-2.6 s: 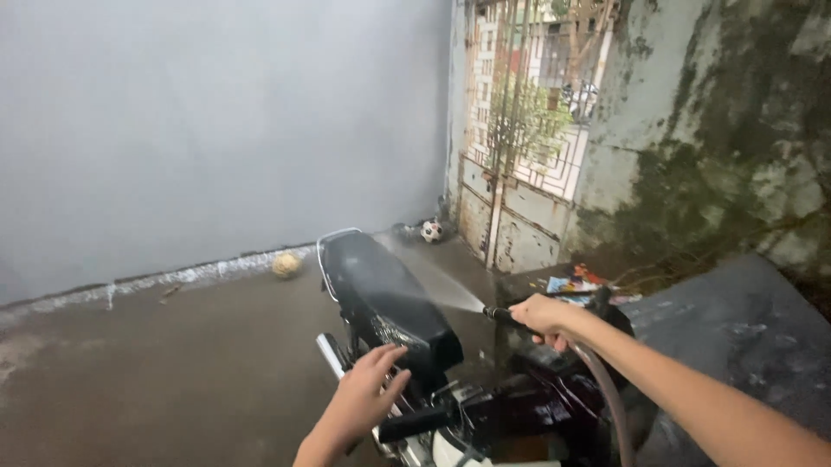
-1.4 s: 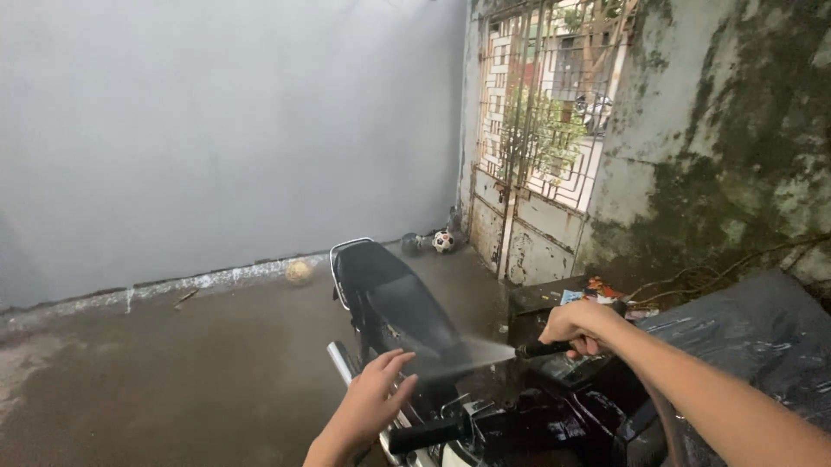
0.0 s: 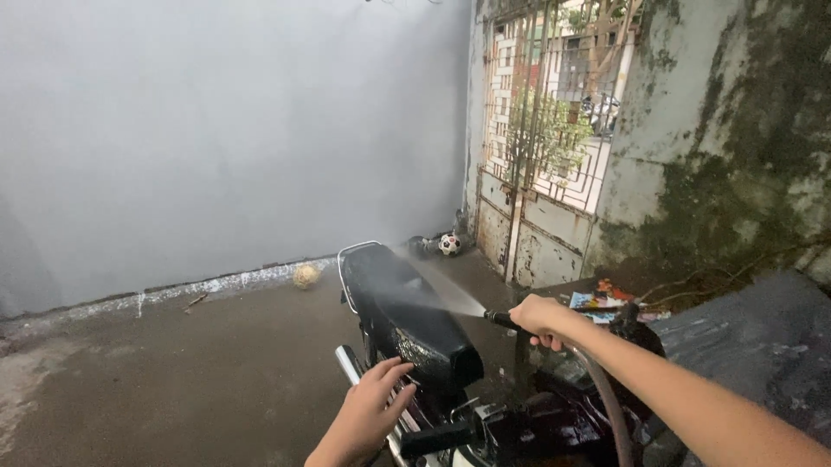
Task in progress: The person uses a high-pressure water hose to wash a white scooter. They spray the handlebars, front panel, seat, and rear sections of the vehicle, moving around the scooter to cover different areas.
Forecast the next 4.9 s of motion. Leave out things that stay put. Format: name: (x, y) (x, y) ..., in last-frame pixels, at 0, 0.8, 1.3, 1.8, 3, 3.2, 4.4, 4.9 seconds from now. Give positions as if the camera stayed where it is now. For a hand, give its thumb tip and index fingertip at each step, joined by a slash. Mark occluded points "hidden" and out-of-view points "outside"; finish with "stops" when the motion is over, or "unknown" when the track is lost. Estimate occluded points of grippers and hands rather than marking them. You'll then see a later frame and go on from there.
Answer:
water hose with black spray nozzle: (506, 319) (528, 343) (548, 358) (554, 362) (533, 331) (539, 339) (549, 369) (524, 364)
left hand: (414, 386)/(413, 368) (420, 391)/(419, 372) (434, 385)/(433, 365) (438, 387)/(439, 369) (429, 399)/(430, 382) (431, 399)/(430, 381) (422, 402)/(426, 390) (422, 402)/(426, 390)
right hand: (517, 314)/(518, 310) (537, 336)/(548, 329) (540, 346)/(573, 365) (555, 354)/(568, 332) (546, 332)/(552, 340) (551, 338)/(555, 337) (549, 357)/(563, 357) (529, 356)/(533, 343)

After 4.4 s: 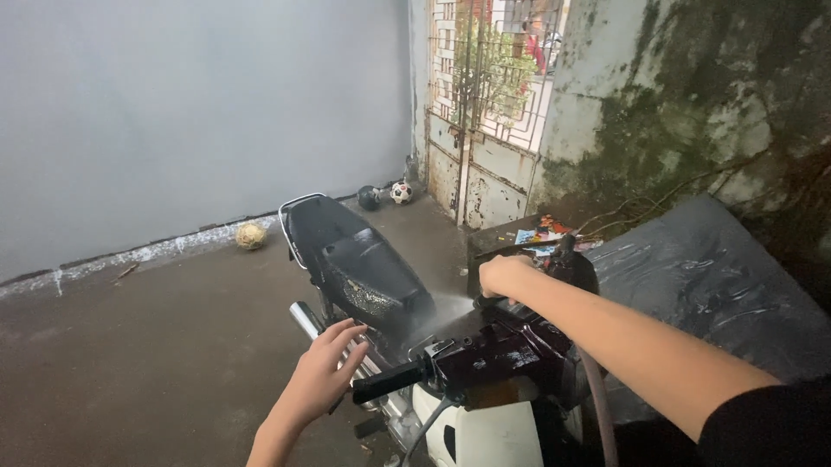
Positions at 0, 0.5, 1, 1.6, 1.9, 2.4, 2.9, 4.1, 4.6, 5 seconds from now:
water hose with black spray nozzle: (488, 301) (465, 300) (446, 291) (432, 271) (435, 263) (433, 253) (455, 277) (485, 303) (478, 291) (467, 286)
left hand: (364, 346)/(369, 334) (364, 346)/(369, 334) (372, 350)/(375, 337) stops
right hand: (487, 290)/(500, 288) (470, 291)/(473, 279) (449, 286)/(461, 290) (441, 271)/(452, 283) (444, 264)/(459, 280) (444, 255)/(452, 270) (459, 271)/(476, 282) (496, 289)/(501, 285) (481, 284)/(494, 285) (481, 281)/(478, 286)

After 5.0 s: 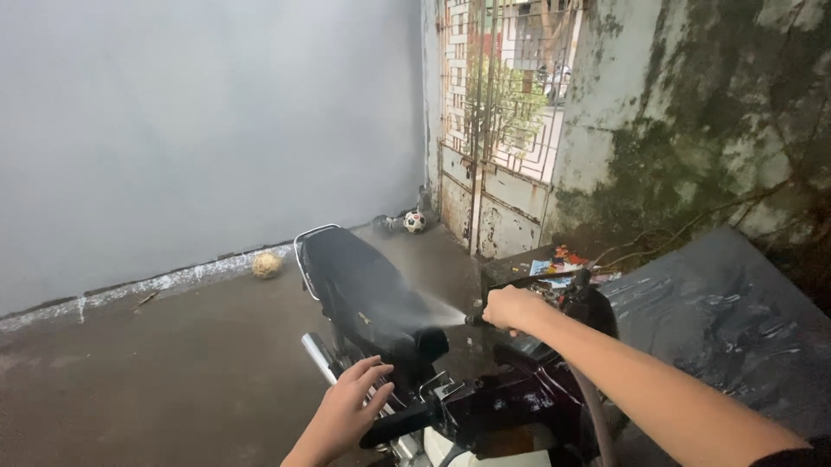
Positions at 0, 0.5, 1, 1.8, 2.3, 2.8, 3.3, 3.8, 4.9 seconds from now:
water hose with black spray nozzle: (480, 319) (463, 310) (461, 297) (481, 317) (490, 321) (494, 338) (500, 343) (499, 342) (449, 298)
left hand: (390, 387)/(393, 373) (378, 386)/(378, 359) (375, 393)/(376, 365) (384, 389)/(385, 368) (381, 388)/(383, 369) (385, 384)/(388, 365) (390, 387)/(393, 368) (393, 390)/(397, 372) (385, 393)/(385, 377)
right hand: (495, 315)/(492, 319) (474, 303)/(490, 319) (467, 291)/(485, 312) (492, 313)/(503, 327) (509, 319)/(502, 324) (502, 329)/(508, 327) (503, 336)/(515, 327) (505, 334)/(512, 329) (465, 294)/(473, 307)

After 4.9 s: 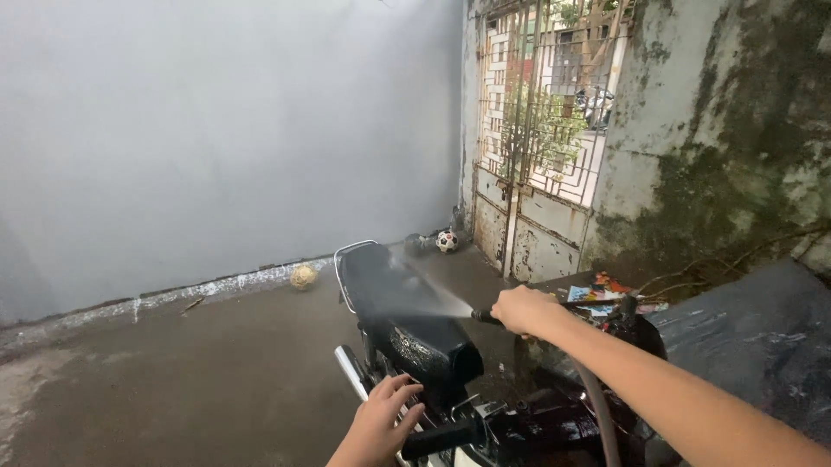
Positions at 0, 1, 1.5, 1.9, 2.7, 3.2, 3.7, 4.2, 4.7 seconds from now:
water hose with black spray nozzle: (488, 317) (653, 350) (718, 371) (700, 369) (728, 371) (741, 358) (721, 341) (680, 350) (695, 368)
left hand: (422, 407)/(422, 391) (547, 336)/(548, 317) (577, 339)/(571, 331) (555, 330)/(547, 323) (588, 363)/(583, 360) (605, 377)/(592, 359) (638, 358)/(625, 350) (585, 372)/(582, 367) (626, 372)/(629, 359)
right hand: (504, 314)/(512, 328) (677, 357)/(671, 356) (748, 377)/(736, 368) (736, 381)/(723, 369) (749, 365)/(779, 395) (762, 359)/(785, 388) (745, 333)/(780, 362) (696, 351)/(720, 368) (717, 368)/(721, 371)

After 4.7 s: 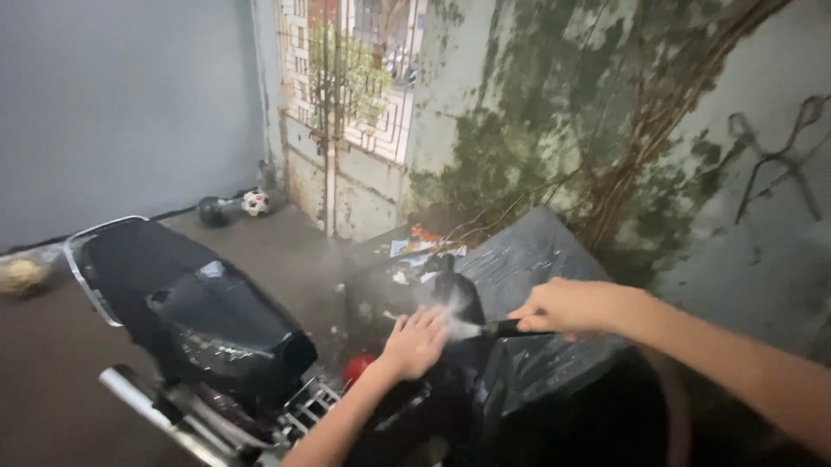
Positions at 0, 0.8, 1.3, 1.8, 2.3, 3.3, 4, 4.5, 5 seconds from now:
water hose with black spray nozzle: (506, 328) (553, 329) (584, 397) (590, 402) (594, 419) (585, 451) outside (540, 462) outside
left hand: (448, 333)/(447, 317) (466, 344)/(466, 325) (490, 408)/(484, 369) (484, 401)/(488, 360) (475, 421)/(476, 378) (490, 415)/(474, 364) (487, 413)/(471, 362) (501, 455)/(516, 409) outside
right hand: (523, 327)/(523, 326) (574, 331)/(568, 327) (611, 401)/(589, 393) (623, 408)/(598, 396) (627, 424)/(601, 409) (609, 458)/(590, 444) outside outside/(540, 453) outside

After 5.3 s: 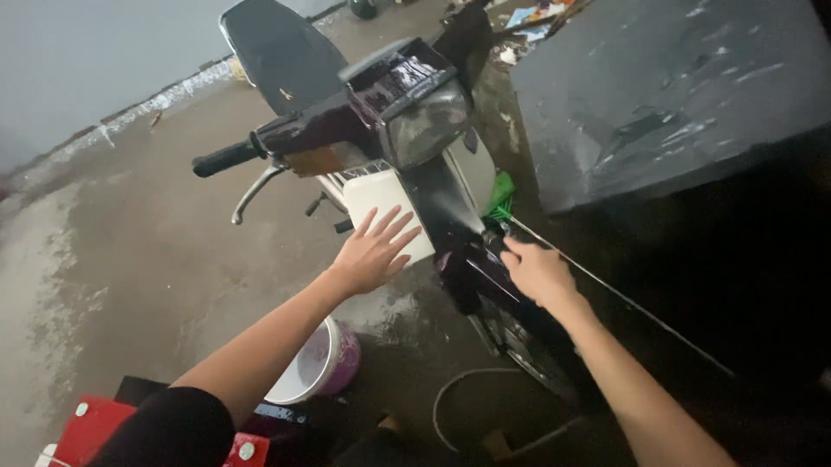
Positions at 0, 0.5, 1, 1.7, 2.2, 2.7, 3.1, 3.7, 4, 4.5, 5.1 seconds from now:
water hose with black spray nozzle: (496, 245) (504, 272) (490, 271) (487, 279) (458, 250) (429, 250) (426, 238) (416, 263) (411, 285) (433, 275) (455, 169)
left hand: (408, 259)/(419, 230) (410, 263)/(421, 236) (411, 263)/(419, 234) (407, 272)/(414, 242) (406, 247)/(407, 221) (392, 223)/(387, 198) (383, 230)/(388, 200) (381, 238)/(391, 210) (389, 263)/(403, 245) (377, 244)/(396, 220) (339, 122)/(378, 99)
right hand: (504, 256)/(505, 245) (510, 282)/(514, 271) (498, 278)/(500, 266) (494, 291)/(497, 279) (471, 261)/(468, 245) (436, 264)/(447, 249) (427, 252)/(442, 244) (414, 282)/(432, 271) (406, 301)/(426, 293) (423, 289)/(450, 284) (444, 187)/(472, 193)

